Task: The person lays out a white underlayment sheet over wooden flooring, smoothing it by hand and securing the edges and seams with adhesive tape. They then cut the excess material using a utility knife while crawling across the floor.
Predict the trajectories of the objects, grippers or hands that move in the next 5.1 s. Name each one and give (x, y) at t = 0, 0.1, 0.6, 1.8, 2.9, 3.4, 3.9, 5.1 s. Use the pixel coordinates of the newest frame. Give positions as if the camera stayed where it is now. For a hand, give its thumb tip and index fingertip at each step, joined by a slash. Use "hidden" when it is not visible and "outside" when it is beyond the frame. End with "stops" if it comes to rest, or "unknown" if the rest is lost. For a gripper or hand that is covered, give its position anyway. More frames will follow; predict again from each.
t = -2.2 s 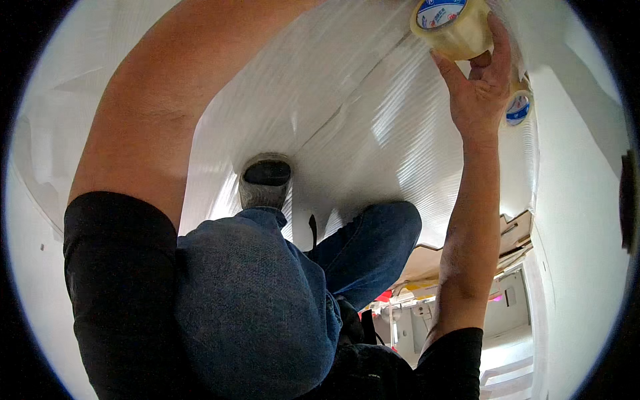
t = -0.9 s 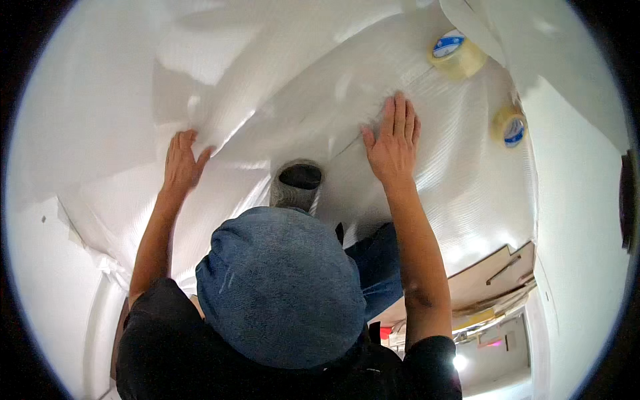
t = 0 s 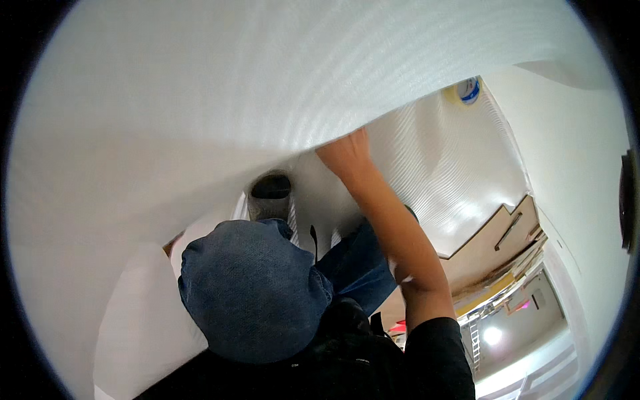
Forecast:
clear tape roll with blue and white core: (372, 34) (372, 34) (372, 34) (372, 34) (372, 34) (372, 34) (372, 34) (318, 122)
clear tape roll with blue and white core: (464, 91) (464, 91) hidden (259, 148) hidden hidden hidden hidden
white foam underlayment sheet: (210, 110) (214, 116) (237, 92) (131, 127) (175, 91) (161, 62) stops
left hand: (175, 198)/(161, 178) (177, 192)/(161, 170) (260, 109)/(246, 70) (92, 42)/(75, 42) (152, 52)/(145, 33) (331, 119)/(342, 85) (341, 102)/(351, 81) (362, 24)/(374, 39)
right hand: (315, 126)/(318, 108) (305, 143)/(303, 127) (352, 159)/(350, 145) (304, 171)/(286, 158) (357, 143)/(359, 126) (373, 111)/(392, 90) (383, 78)/(406, 63) (293, 147)/(306, 132)

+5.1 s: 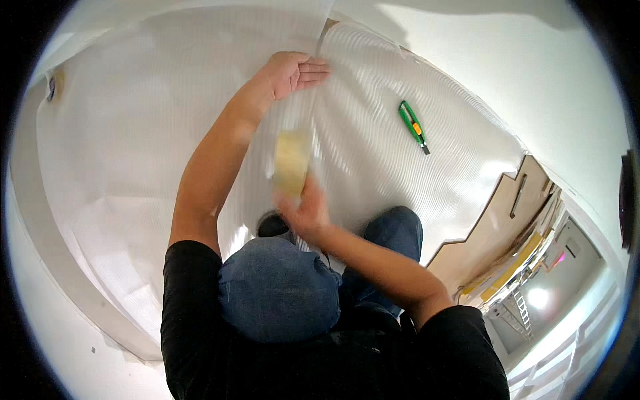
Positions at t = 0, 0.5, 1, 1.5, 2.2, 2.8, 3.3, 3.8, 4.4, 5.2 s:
clear tape roll with blue and white core: (291, 163) (290, 141) (290, 141) (290, 141) (290, 141) (290, 141) (290, 141) (290, 141) (284, 154) (339, 47)
left hand: (305, 54)/(322, 63) (314, 60)/(323, 63) (316, 59)/(323, 64) (312, 61)/(321, 63) (319, 58)/(325, 63) (319, 61)/(325, 63) (297, 46)/(294, 35) (308, 45)/(313, 28) (309, 43)/(317, 26) (309, 36)/(320, 18)
right hand: (275, 192)/(284, 174) (322, 183)/(327, 162) (330, 58)/(330, 35) (414, 68)/(422, 70) (423, 70)/(425, 73) (461, 141)/(467, 134) (334, 57)/(336, 37) (332, 58)/(331, 37) (276, 173)/(301, 141) (353, 36)/(353, 11)

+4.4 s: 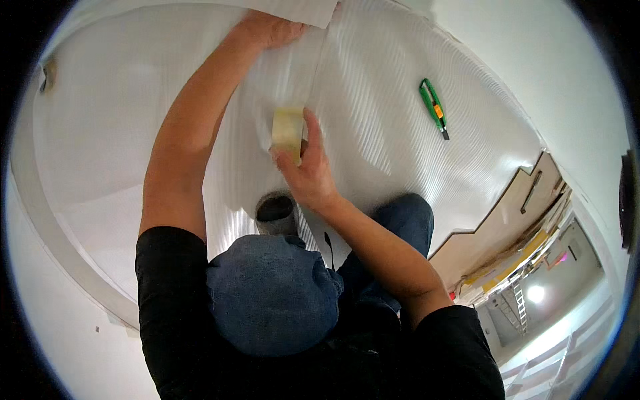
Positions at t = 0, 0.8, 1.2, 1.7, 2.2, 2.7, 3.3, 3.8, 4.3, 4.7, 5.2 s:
clear tape roll with blue and white core: (288, 134) (351, 14) (342, 5) (327, 38) (309, 99) (325, 92) (312, 107) (320, 114) (342, 90) (341, 84) (341, 84)
left hand: (321, 10)/outside (320, 3)/outside (324, 7)/outside (332, 10)/outside (329, 8)/outside (351, 10)/(351, 6) outside outside (341, 19)/(347, 22) (340, 27)/(348, 24) (348, 34)/(358, 34)
right hand: (277, 156)/(308, 120) (372, 2)/outside (386, 10)/outside (391, 48)/(391, 12) (352, 116)/(362, 80) (340, 123)/(345, 91) (316, 138)/(321, 111) (326, 152)/(337, 124) (399, 56)/(381, 62) (374, 31)/(376, 30) (401, 11)/(391, 9)

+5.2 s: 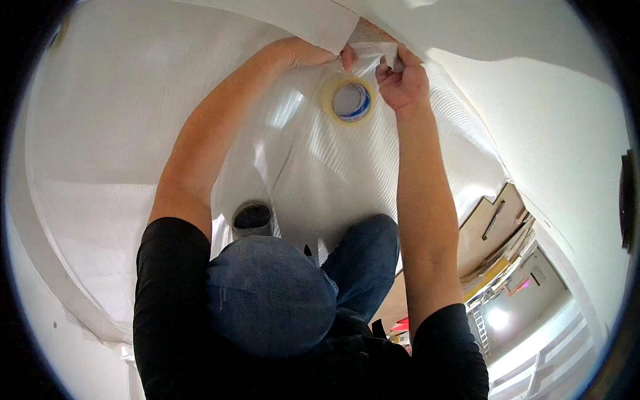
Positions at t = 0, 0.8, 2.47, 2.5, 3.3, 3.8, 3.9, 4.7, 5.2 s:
clear tape roll with blue and white core: (348, 100) (372, 116) (319, 132) (321, 124) (342, 73) (338, 76) (334, 75) stops
green utility knife: (410, 137) (410, 137) (410, 137) (410, 137) (410, 137) (413, 133) (421, 127) (395, 45) (404, 136)
left hand: (349, 62)/(358, 63) (350, 43)/(365, 36) (331, 38)/(342, 45) (333, 35)/(344, 41) (351, 22)/(357, 22) (357, 31)/(363, 26) (354, 32)/(360, 26) (354, 36)/(360, 24) (353, 40)/(359, 26)
right hand: (398, 48)/(389, 45) (380, 118)/(404, 103) (308, 154)/(323, 125) (309, 148)/(325, 118) (338, 106)/(357, 84) (406, 147)/(420, 139) (407, 138)/(420, 136) (368, 43)/(378, 44) (388, 131)/(394, 140)

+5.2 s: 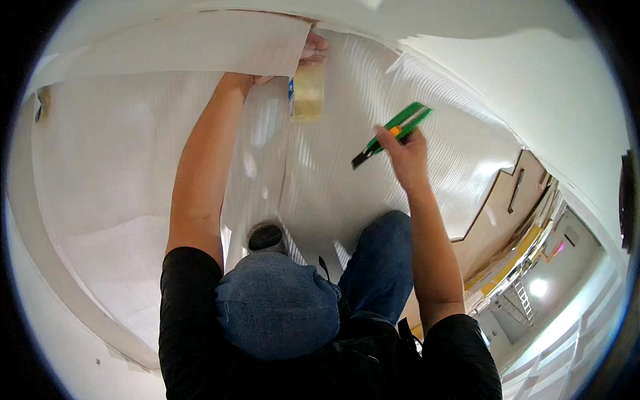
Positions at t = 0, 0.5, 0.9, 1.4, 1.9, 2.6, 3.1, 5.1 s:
clear tape roll with blue and white core: (307, 92) (301, 82) (222, 112) outside hidden hidden hidden outside
green utility knife: (394, 133) (349, 146) (344, 131) (372, 201) outside outside hidden outside
left hand: (317, 47)/(323, 28) (305, 43)/(314, 28) (165, 82)/(188, 67) unknown
right hand: (377, 131)/(386, 138) (341, 145)/(354, 147) (331, 131)/(346, 128) (355, 195)/(362, 184) outside outside unknown

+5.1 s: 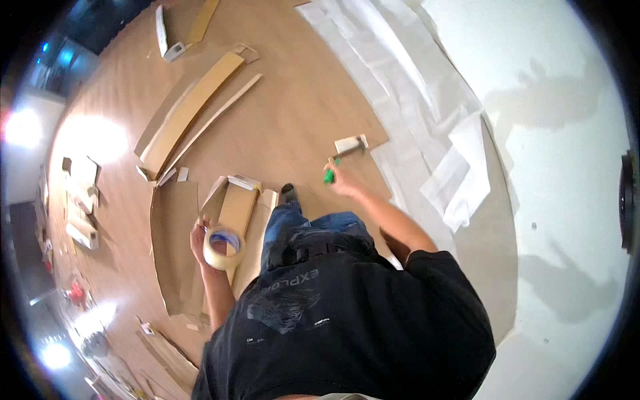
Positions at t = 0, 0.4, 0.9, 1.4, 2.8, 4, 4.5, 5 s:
clear tape roll with blue and white core: (224, 247) (207, 84) (213, 25) outside outside outside (321, 1) (318, 13)
green utility knife: (330, 174) (296, 138) (302, 61) (313, 9) (309, 84) hidden hidden hidden
left hand: (195, 220)/(200, 215) (193, 56)/(199, 56) (213, 8)/(217, 9) outside/(254, 4) outside outside outside/(330, 1) (327, 5)/(329, 10)
right hand: (337, 167)/(337, 154) (298, 143)/(293, 133) (301, 57)/(299, 58) (313, 11)/(316, 7) (307, 80)/(310, 87) (352, 58)/(358, 55) (338, 14)/(340, 15) (322, 14)/(323, 15)

